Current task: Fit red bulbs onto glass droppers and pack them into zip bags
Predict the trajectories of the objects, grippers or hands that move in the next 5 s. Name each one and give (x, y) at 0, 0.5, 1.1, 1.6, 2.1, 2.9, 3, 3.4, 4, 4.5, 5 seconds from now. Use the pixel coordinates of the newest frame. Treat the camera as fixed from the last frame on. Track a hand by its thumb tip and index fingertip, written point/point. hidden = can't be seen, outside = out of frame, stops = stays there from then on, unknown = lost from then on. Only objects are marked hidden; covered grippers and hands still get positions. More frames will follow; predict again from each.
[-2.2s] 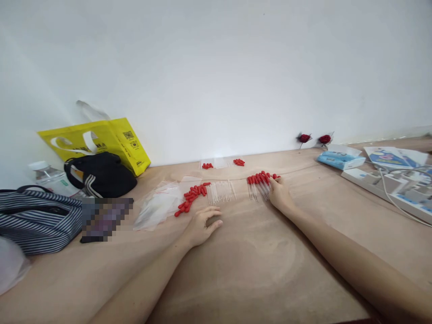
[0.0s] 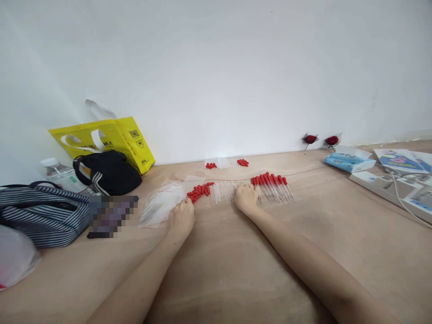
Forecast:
red rubber bulb: hidden (205, 211) (230, 218) (229, 215) (227, 217) (230, 226) (230, 226) (230, 224) (247, 182) (248, 183) (251, 182)
glass dropper tube: (236, 187) (254, 202) (251, 208) (244, 216) (240, 221) (243, 225) (243, 225) (242, 223) (253, 192) hidden hidden
left hand: (189, 209)/(189, 206) (200, 215)/(201, 211) (231, 219)/(234, 219) (230, 216)/(232, 216) (230, 219)/(232, 220) (233, 226)/(235, 230) (234, 227)/(235, 231) (233, 225)/(235, 228) (221, 214)/(218, 197) (222, 217)/(222, 210) (206, 207)/(206, 202)
right hand: (241, 192)/(241, 190) (262, 207)/(257, 206) (256, 213)/(250, 212) (250, 222)/(242, 218) (247, 229)/(239, 226) (248, 224)/(243, 227) (248, 224)/(244, 227) (245, 223)/(243, 226) (255, 194)/(251, 193) (249, 194)/(249, 195) (250, 193)/(248, 194)

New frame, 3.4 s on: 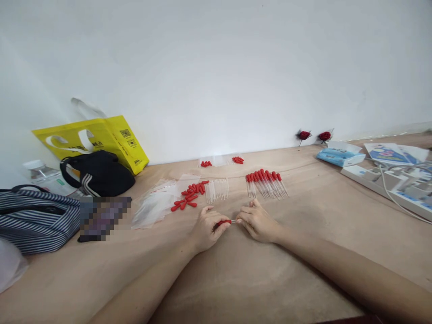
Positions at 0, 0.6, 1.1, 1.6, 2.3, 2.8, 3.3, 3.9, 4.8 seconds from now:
red rubber bulb: (224, 222) (241, 180) (243, 180) stops
glass dropper tube: (236, 221) (247, 189) hidden hidden (250, 190) stops
red rubber bulb: hidden hidden hidden (195, 205) (218, 217) (225, 220) (223, 213) (223, 211) (220, 224)
glass dropper tube: hidden hidden hidden hidden (227, 186) (239, 202) (239, 210) (235, 213) (236, 223)
left hand: (228, 223)/(230, 225) (216, 212)/(213, 195) (217, 216)/(217, 208) (201, 206)/(201, 201) (217, 215)/(220, 215) (226, 226)/(225, 223) (225, 216)/(228, 216) (224, 212)/(228, 217) (228, 224)/(229, 228)
right hand: (239, 220)/(238, 224) (250, 192)/(246, 190) (244, 192)/(244, 192) (245, 191)/(244, 191) (228, 187)/(231, 189) (248, 205)/(246, 205) (248, 213)/(244, 214) (244, 220)/(239, 219) (246, 221)/(243, 227)

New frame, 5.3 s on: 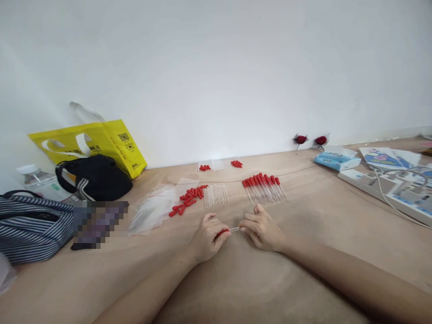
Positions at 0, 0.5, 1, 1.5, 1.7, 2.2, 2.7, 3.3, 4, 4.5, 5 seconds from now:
red rubber bulb: (222, 232) (223, 232) (240, 182) (244, 183) stops
glass dropper tube: (236, 229) (234, 229) (245, 190) hidden hidden hidden hidden (249, 195) stops
red rubber bulb: hidden hidden hidden hidden hidden hidden (217, 222) (219, 223) (222, 217) (218, 220) (224, 230)
glass dropper tube: hidden hidden hidden hidden hidden (224, 190) (235, 206) (239, 217) (235, 216) (231, 220) (236, 226)
left hand: (229, 232)/(228, 237) (228, 230)/(228, 234) (213, 216)/(215, 215) (213, 217)/(217, 218) (203, 212)/(206, 208) (182, 210)/(177, 211) (214, 223)/(213, 225) (223, 225)/(226, 223) (224, 220)/(227, 218) (222, 221)/(225, 222) (227, 229)/(231, 232)
right hand: (244, 227)/(241, 231) (240, 229)/(241, 235) (246, 194)/(244, 188) (245, 190)/(248, 189) (233, 192)/(237, 195) (225, 192)/(230, 195) (241, 207)/(245, 210) (245, 219)/(242, 218) (243, 219)/(241, 220) (240, 225)/(238, 227) (244, 224)/(238, 226)

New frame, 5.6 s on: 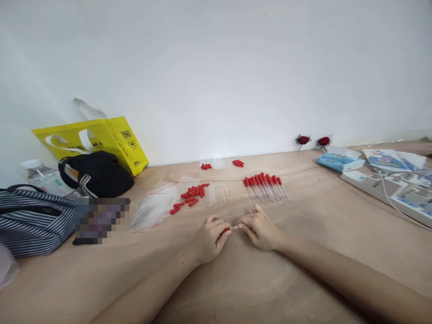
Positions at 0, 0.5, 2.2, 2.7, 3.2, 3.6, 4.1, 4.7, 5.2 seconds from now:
red rubber bulb: (225, 230) (224, 226) hidden (238, 182) stops
glass dropper tube: (236, 228) (232, 227) hidden (242, 193) stops
red rubber bulb: hidden hidden (171, 211) (219, 220) (222, 218) (224, 217) (221, 222) (224, 230) (225, 228)
glass dropper tube: hidden hidden (225, 190) (243, 210) (242, 212) (237, 217) (234, 223) (237, 227) (237, 227)
left hand: (228, 231)/(231, 236) (223, 225)/(228, 226) (180, 207)/(180, 203) (222, 221)/(225, 220) (224, 220)/(226, 220) (225, 219)/(228, 220) (226, 223)/(228, 226) (230, 230)/(231, 234) (231, 228)/(232, 232)
right hand: (241, 225)/(240, 231) (238, 230)/(235, 229) (230, 192)/(231, 189) (255, 214)/(253, 217) (249, 213)/(248, 215) (245, 220)/(245, 223) (244, 228)/(239, 229) stops

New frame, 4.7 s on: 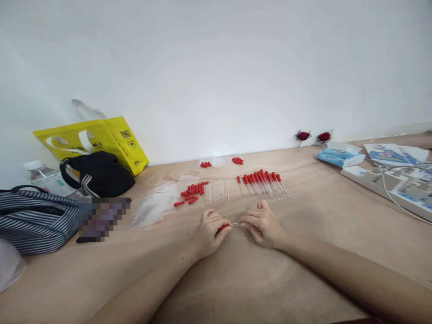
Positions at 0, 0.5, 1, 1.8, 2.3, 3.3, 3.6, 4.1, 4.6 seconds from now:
red rubber bulb: (223, 227) (224, 225) (239, 182) stops
glass dropper tube: (236, 224) (236, 223) (245, 190) hidden hidden hidden hidden (244, 192) (244, 192)
red rubber bulb: hidden hidden hidden hidden hidden hidden (213, 194) (220, 217) (220, 217)
glass dropper tube: hidden hidden hidden hidden hidden (238, 190) (246, 201) (233, 216) (233, 216)
pile of red rubber bulbs: (192, 193) (192, 193) (192, 193) (197, 189) (204, 191) (206, 197) stops
left hand: (229, 227)/(230, 231) (229, 225)/(231, 229) (217, 215)/(215, 207) (200, 187)/(199, 180) (211, 191)/(213, 188) (218, 174)/(217, 171) (214, 196)/(215, 192) (223, 220)/(226, 217) (224, 220)/(226, 218)
right hand: (244, 223)/(239, 226) (241, 223)/(240, 227) (247, 192)/(245, 190) (229, 189)/(231, 190) (232, 193)/(234, 195) (242, 193)/(246, 198) (250, 201)/(248, 201) (242, 219)/(236, 218) (242, 221)/(235, 220)

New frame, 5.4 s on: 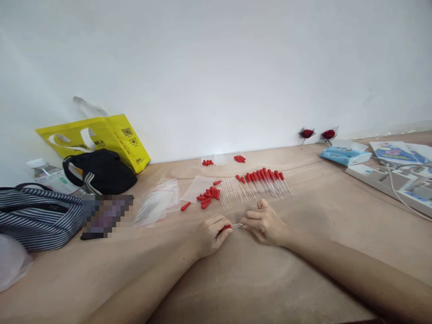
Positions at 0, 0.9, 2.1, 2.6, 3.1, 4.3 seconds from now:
red rubber bulb: (225, 228) (231, 202) (244, 178) hidden hidden hidden
glass dropper tube: (238, 225) (242, 207) hidden hidden hidden hidden
red rubber bulb: (217, 183) (217, 183) (217, 181) (223, 207) (224, 223) (223, 222)
glass dropper tube: hidden hidden (238, 192) (241, 205) (242, 214) (235, 223)
left hand: (231, 228)/(232, 231) (224, 216)/(220, 199) (217, 185)/(215, 184) (220, 208)/(221, 208) (225, 225)/(229, 220) (227, 222)/(229, 224)
right hand: (246, 224)/(241, 226) (247, 211)/(242, 208) (244, 189)/(246, 193) (250, 206)/(253, 207) (249, 218)/(246, 214) (244, 226)/(244, 229)

